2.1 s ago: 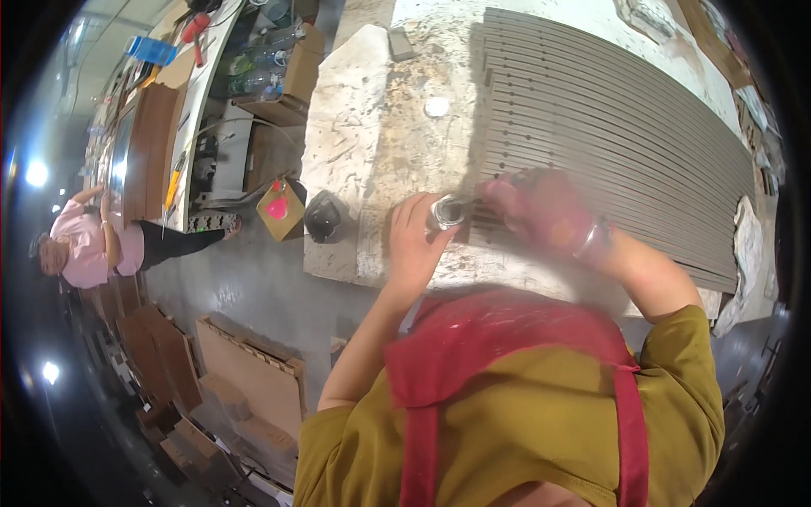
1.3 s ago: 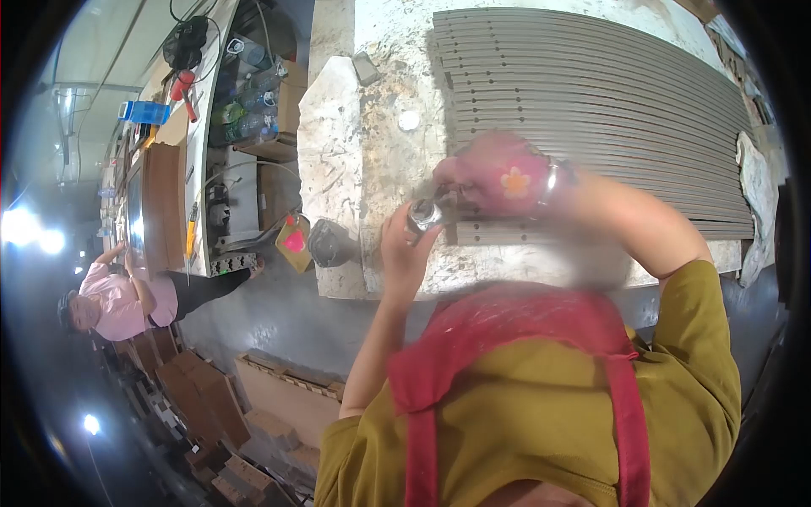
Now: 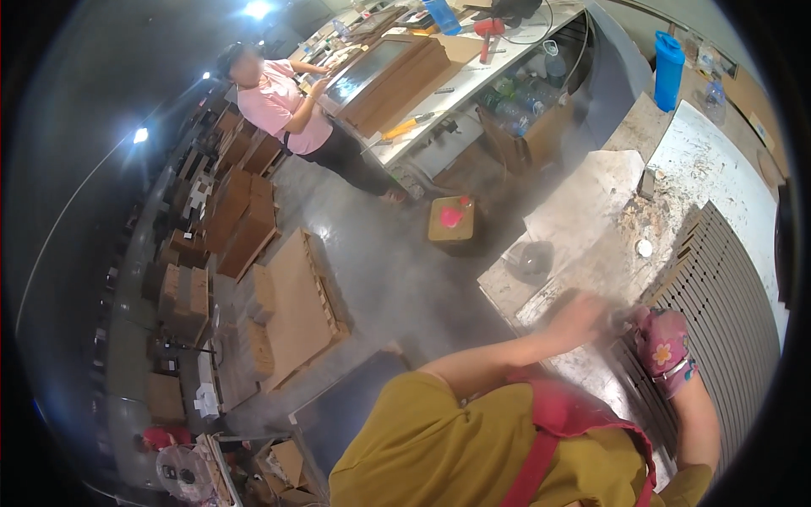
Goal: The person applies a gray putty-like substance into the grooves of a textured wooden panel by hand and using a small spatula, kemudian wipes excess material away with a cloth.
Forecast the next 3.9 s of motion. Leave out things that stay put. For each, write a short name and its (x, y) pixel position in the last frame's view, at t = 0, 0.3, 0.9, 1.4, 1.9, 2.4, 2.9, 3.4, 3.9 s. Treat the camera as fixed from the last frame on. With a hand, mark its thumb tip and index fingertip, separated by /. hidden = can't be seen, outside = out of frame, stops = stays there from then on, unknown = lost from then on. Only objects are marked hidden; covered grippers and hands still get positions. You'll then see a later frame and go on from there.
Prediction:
small putty bottle: (616, 322) (612, 320) (615, 318) (590, 301) (588, 307) (592, 308) (591, 309) (598, 311) (591, 312)
left hand: (593, 331)/(612, 302) (594, 329)/(610, 298) (598, 330)/(614, 302) (582, 311)/(599, 286) (579, 315)/(598, 289) (583, 315)/(600, 292) (582, 320)/(599, 290) (588, 323)/(603, 291) (582, 323)/(597, 296)
right hand: (637, 331)/(637, 323) (633, 326)/(634, 322) (634, 322)/(635, 320) (639, 321)/(642, 314) (627, 321)/(628, 319) (642, 324)/(642, 315) (641, 317)/(645, 308) (641, 320)/(642, 313) (637, 315)/(636, 299)

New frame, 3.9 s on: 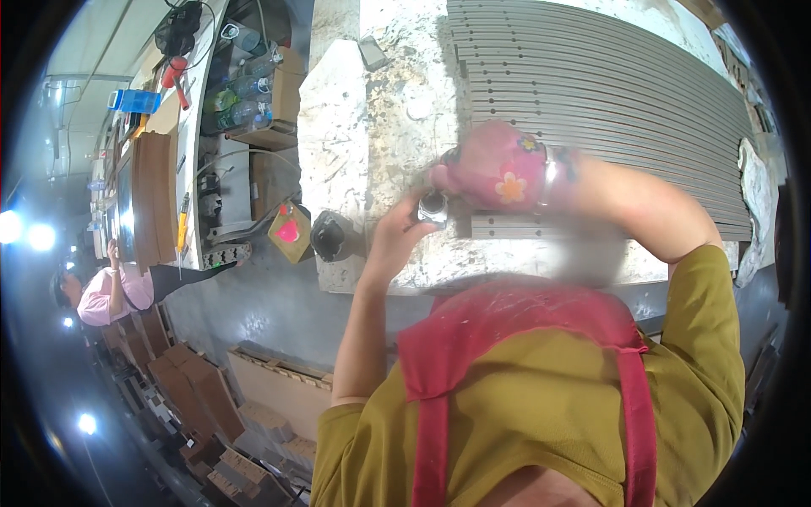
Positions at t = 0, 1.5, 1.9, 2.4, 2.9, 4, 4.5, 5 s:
small putty bottle: (432, 209) (408, 208) (411, 207) (415, 207) (418, 198) (414, 197) (419, 200) (425, 204)
left hand: (434, 227)/(424, 190) (413, 218)/(402, 186) (417, 216)/(402, 189) (416, 213)/(402, 190) (419, 207)/(410, 182) (421, 204)/(408, 179) (424, 212)/(408, 182) (425, 210)/(412, 181)
right hand: (459, 188)/(442, 175) (440, 212)/(449, 198) (432, 217)/(440, 204) (447, 210)/(454, 199) (437, 228)/(442, 212) (440, 207)/(446, 198) (445, 205)/(448, 193) (462, 204)/(464, 190)

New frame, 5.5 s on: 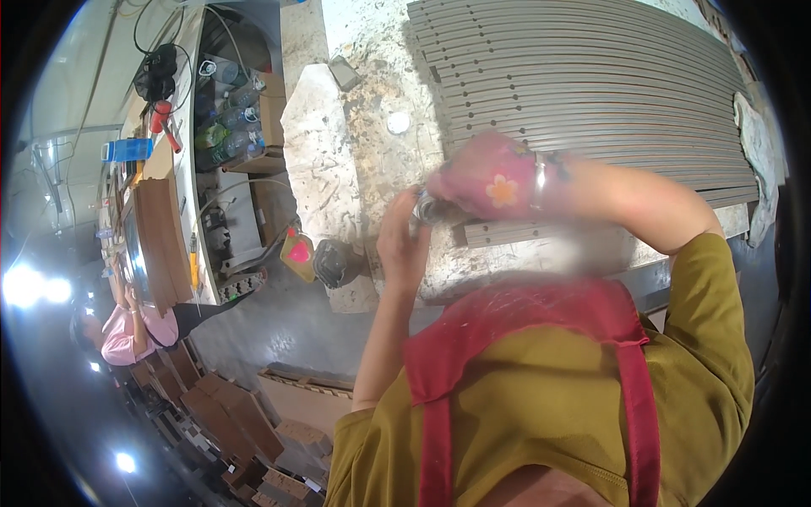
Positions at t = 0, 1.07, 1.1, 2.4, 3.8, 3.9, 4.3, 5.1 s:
small putty bottle: (427, 209) (419, 213) (421, 212) (422, 231) (431, 226) (431, 225) (427, 212) (432, 208)
left hand: (424, 217)/(412, 193) (428, 219)/(408, 196) (429, 220)/(409, 197) (440, 233)/(428, 210) (449, 225)/(432, 212) (449, 221)/(434, 212) (433, 224)/(422, 195) (437, 227)/(422, 193)
right hand: (460, 202)/(452, 192) (447, 227)/(446, 213) (447, 227)/(445, 212) (453, 231)/(449, 216) (468, 232)/(470, 214) (470, 233)/(470, 217) (460, 227)/(452, 208) (489, 216)/(465, 203)

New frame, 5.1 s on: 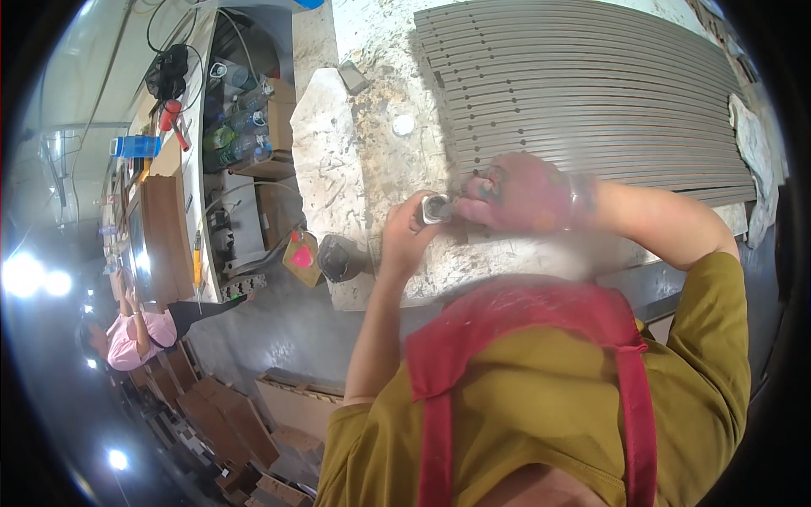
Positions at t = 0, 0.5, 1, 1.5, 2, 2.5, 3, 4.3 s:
left hand: (440, 228)/(425, 195) (448, 222)/(439, 189) (445, 227)/(433, 190) (445, 223)/(438, 185) (446, 218)/(436, 184) (425, 222)/(418, 191) (428, 213)/(412, 187) (433, 207)/(414, 181)
right hand: (489, 213)/(467, 201) (460, 205)/(458, 195) (483, 211)/(470, 198) (465, 210)/(463, 198) (485, 203)/(474, 190) (458, 199)/(463, 192) (448, 192)/(453, 185) (439, 184)/(449, 185)

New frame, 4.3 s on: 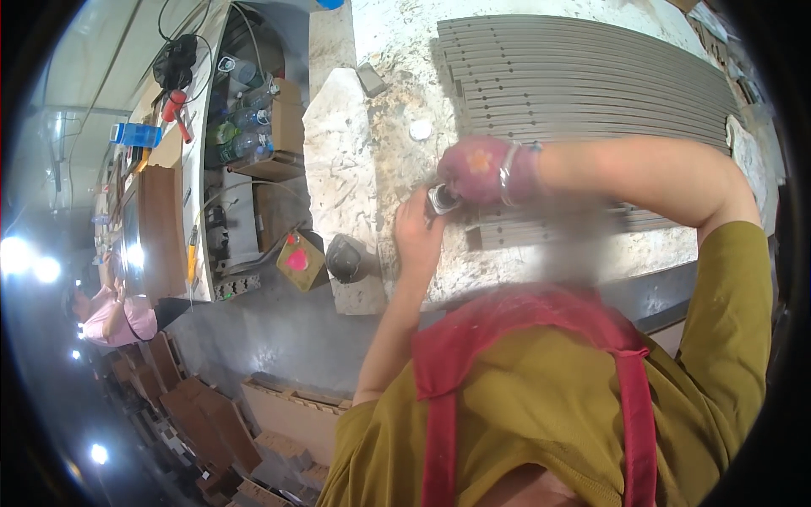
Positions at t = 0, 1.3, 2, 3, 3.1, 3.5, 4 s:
small putty bottle: (441, 200) (439, 198) (438, 200) (421, 204) (422, 205) (411, 206) (421, 204)
small metal spatula: hidden hidden hidden (430, 193) (431, 190) (434, 174) (429, 190)
left hand: (443, 214)/(425, 187) (444, 210)/(423, 187) (448, 210)/(427, 190) (425, 221)/(408, 191) (423, 221)/(405, 191) (419, 217)/(394, 192) (428, 217)/(408, 189)
right hand: (456, 189)/(465, 191) (463, 188)/(462, 177) (464, 197)/(463, 189) (456, 204)/(453, 195) (457, 201)/(456, 191) (466, 163)/(462, 162) (455, 192)/(447, 182)

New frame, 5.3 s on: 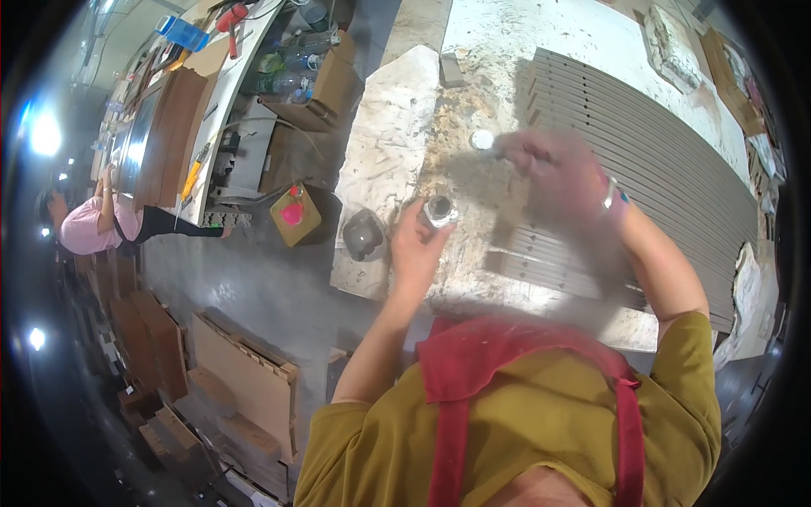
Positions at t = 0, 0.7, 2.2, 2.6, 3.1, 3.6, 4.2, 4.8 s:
small putty bottle: (438, 213) (442, 225) (506, 273) (565, 271) (685, 304) (715, 313) (741, 264) hidden
small metal spatula: (475, 157) (415, 125) (415, 125) (415, 125) (415, 125) hidden hidden hidden
white bottle cap: (482, 139) hidden (512, 264) (579, 267) (658, 284) (703, 295) (739, 254) (776, 204)
left hand: (443, 229)/(419, 202) (450, 239)/(426, 211) (509, 290)/(509, 249) (560, 291)/(576, 251) (683, 316)/(695, 285) (702, 320)/(711, 291) (721, 278)/(737, 237) (677, 274)/(681, 257)
right hand: (510, 159)/(494, 145) (486, 140)/(475, 126) (530, 302)/(533, 266) (602, 309)/(612, 272) (697, 324)/(705, 300) (726, 332)/(735, 304) (757, 273)/(757, 249) unknown

